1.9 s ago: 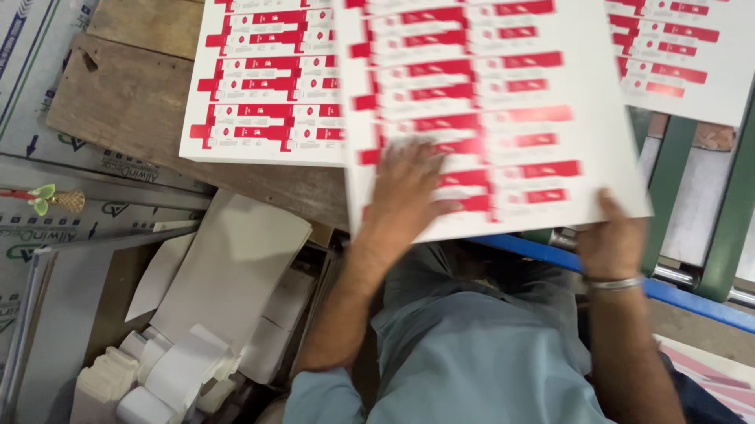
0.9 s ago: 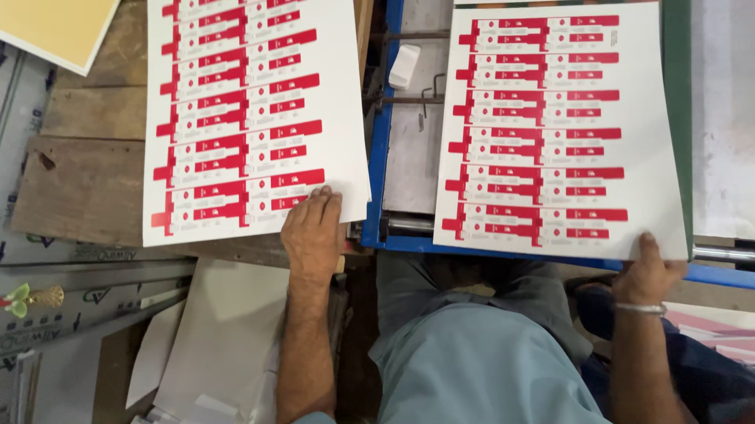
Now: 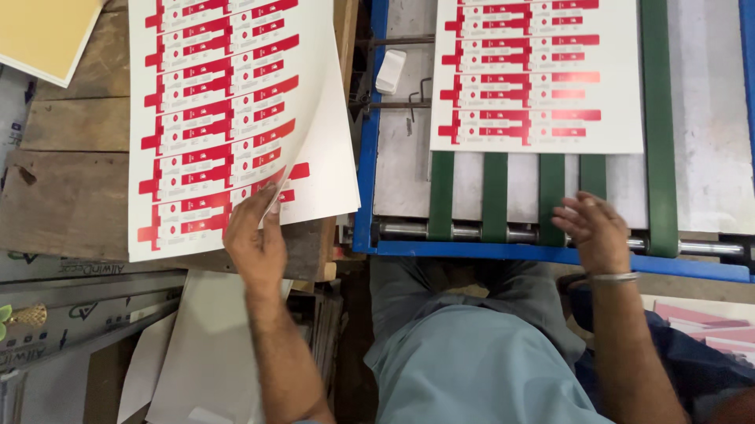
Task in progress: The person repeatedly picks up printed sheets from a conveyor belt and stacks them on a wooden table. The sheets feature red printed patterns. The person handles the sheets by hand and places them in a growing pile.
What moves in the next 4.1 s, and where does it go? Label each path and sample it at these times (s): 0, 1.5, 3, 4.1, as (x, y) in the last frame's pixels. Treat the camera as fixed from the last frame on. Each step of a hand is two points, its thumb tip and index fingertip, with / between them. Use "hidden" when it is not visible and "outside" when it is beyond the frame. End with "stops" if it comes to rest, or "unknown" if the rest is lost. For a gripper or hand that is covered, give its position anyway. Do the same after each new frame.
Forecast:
white sheet with red print: (230, 112) (541, 130) (568, 39) hidden
white sheet with red print: (324, 177) (324, 177) (384, 109) (542, 105)
left hand: (277, 208)/(274, 183) (327, 207)/(321, 192) (431, 242)/(413, 200) (334, 214)/(331, 191)
right hand: (589, 200)/(580, 193) (614, 234)/(627, 223) (524, 193)/(526, 176) (637, 197)/(658, 190)

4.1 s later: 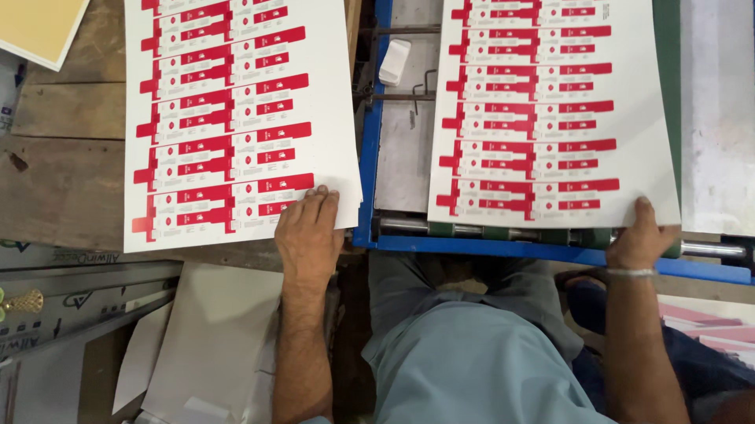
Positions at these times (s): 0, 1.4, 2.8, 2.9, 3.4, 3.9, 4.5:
white sheet with red print: (549, 106) (628, 36) hidden hidden hidden hidden hidden
white sheet with red print: (236, 106) (502, 104) (547, 73) (552, 61) (552, 61) hidden hidden
white sheet with red print: hidden (235, 108) (235, 108) (237, 111) (356, 119) (544, 85) (547, 137)
left hand: (337, 216)/(334, 193) (367, 212)/(335, 174) (336, 231)/(336, 196) (320, 234)/(321, 199) (463, 244)/(455, 203) (341, 204)/(331, 173) (331, 215)/(329, 192)
right hand: (643, 202)/(663, 196) (622, 182)/(632, 164) (613, 187)/(602, 185) (609, 193)/(602, 189) (471, 234)/(460, 210) (630, 182)/(650, 162) (627, 246)/(643, 232)

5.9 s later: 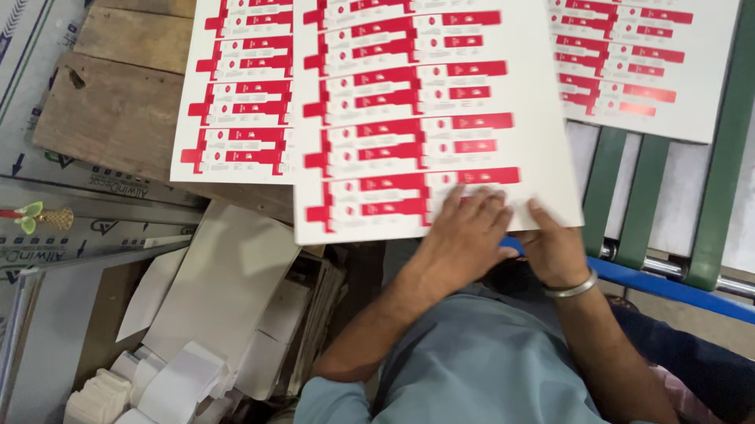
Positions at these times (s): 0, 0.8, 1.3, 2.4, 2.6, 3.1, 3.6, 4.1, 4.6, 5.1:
white sheet with red print: (425, 100) (618, 140) (623, 118) (672, 54) (672, 54) hidden hidden hidden hidden hidden
white sheet with red print: (239, 82) (239, 82) (239, 82) (386, 98) (449, 114) (651, 120) (626, 132) (640, 84) (660, 49) (660, 49)
white sheet with red print: hidden hidden hidden (318, 61) (318, 61) (318, 61) (318, 61) (318, 61) (306, 64) (448, 98)
left hand: (511, 251)/(507, 203) (375, 181)/(383, 161) (378, 192)/(385, 167) (450, 223)/(452, 179) (507, 259)/(508, 211) (371, 177)/(383, 149) (384, 191)/(387, 157) (389, 208)/(391, 170) (330, 169)/(334, 139) (489, 247)/(480, 199)
right hand: (534, 202)/(533, 178) (677, 270)/(701, 255) (676, 232)/(701, 227) (530, 233)/(515, 207) (550, 210)/(551, 184) (704, 235)/(731, 221) (668, 254)/(688, 245) (676, 198)/(668, 191) (609, 217)/(595, 206) (549, 205)/(551, 182)

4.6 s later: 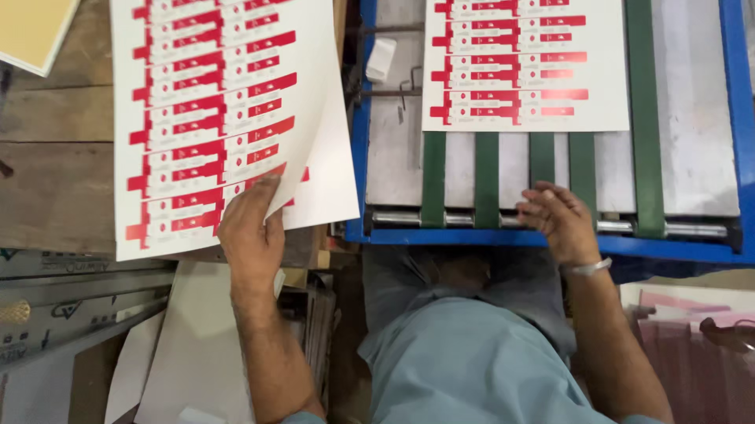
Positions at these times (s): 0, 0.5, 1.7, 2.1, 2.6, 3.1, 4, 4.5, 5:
white sheet with red print: (222, 115) (364, 122) (532, 87) (527, 62) (527, 62) hidden hidden hidden hidden
white sheet with red print: (324, 183) (324, 183) (324, 183) (230, 117) (335, 126) (533, 97) (535, 100) (539, 61) (539, 61)
white sheet with red print: hidden hidden hidden hidden (228, 111) (228, 111) (228, 111) (222, 115) (367, 115)
left hand: (275, 206)/(271, 178) (442, 249)/(423, 206) (326, 219)/(322, 195) (317, 229)/(319, 196) (466, 237)/(452, 198) (325, 198)/(320, 171) (315, 212)/(313, 191) (292, 213)/(295, 188) (456, 246)/(437, 201)
right hand: (550, 195)/(538, 187) (492, 196)/(490, 174) (611, 169)/(620, 170) (599, 185)/(594, 182) (466, 211)/(450, 185) (631, 181)/(648, 171) (617, 186)/(627, 173) (586, 194)/(577, 187) (492, 202)/(482, 182)

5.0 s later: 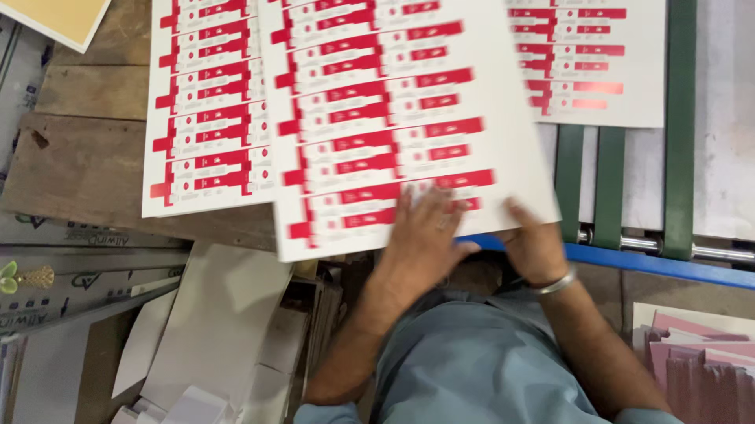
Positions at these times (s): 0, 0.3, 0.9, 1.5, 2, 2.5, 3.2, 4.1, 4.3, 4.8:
white sheet with red print: (399, 106) (540, 97) (555, 157) (579, 98) outside outside outside hidden hidden hidden
white sheet with red print: (210, 100) (210, 100) (210, 100) (210, 100) (210, 100) (258, 88) (483, 103) (571, 83) (569, 60) (602, 28)
white sheet with red print: hidden hidden hidden hidden hidden (256, 92) (256, 92) (256, 92) (256, 92) (289, 110)
left hand: (473, 244)/(458, 199) (368, 192)/(346, 151) (338, 203)/(337, 182) (343, 210)/(339, 188) (336, 218)/(328, 183) (280, 209)/(287, 177) (394, 225)/(374, 184) (335, 218)/(339, 189) (336, 220)/(342, 189) (355, 208)/(359, 174)
right hand: (512, 204)/(503, 183) (635, 194)/(657, 174) (632, 270)/(649, 257) (622, 198)/(627, 191) (692, 227)/(655, 202) outside (592, 194)/(586, 196) (638, 174)/(650, 171) (628, 169)/(620, 169) (532, 219)/(519, 196)

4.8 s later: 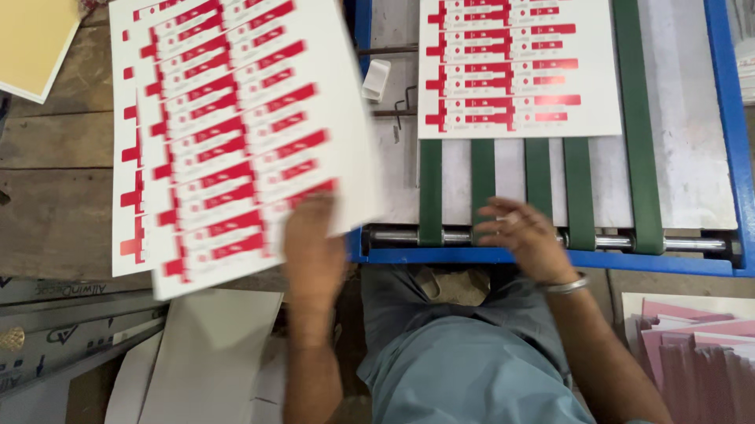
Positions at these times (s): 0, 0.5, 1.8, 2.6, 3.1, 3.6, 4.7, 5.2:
white sheet with red print: (254, 141) (433, 125) (518, 90) outside outside outside hidden hidden
white sheet with red print: (130, 165) (130, 165) (130, 165) (338, 156) (539, 100) (536, 141) (543, 34) (543, 34)
white sheet with red print: hidden hidden hidden (227, 122) (227, 122) (227, 122) (259, 130) (434, 136)
left hand: (331, 230)/(331, 197) (375, 247)/(352, 212) (324, 250)/(320, 218) (444, 253)/(438, 214) (321, 234)/(316, 201) (320, 231)/(320, 207) (359, 235)/(349, 202) (373, 242)/(357, 208)
right hand: (506, 222)/(493, 201) (558, 193)/(569, 178) (586, 176)/(576, 177) (441, 239)/(430, 219) (608, 190)/(610, 184) (624, 247)/(634, 235) (513, 222)/(499, 207) (572, 196)/(575, 181)

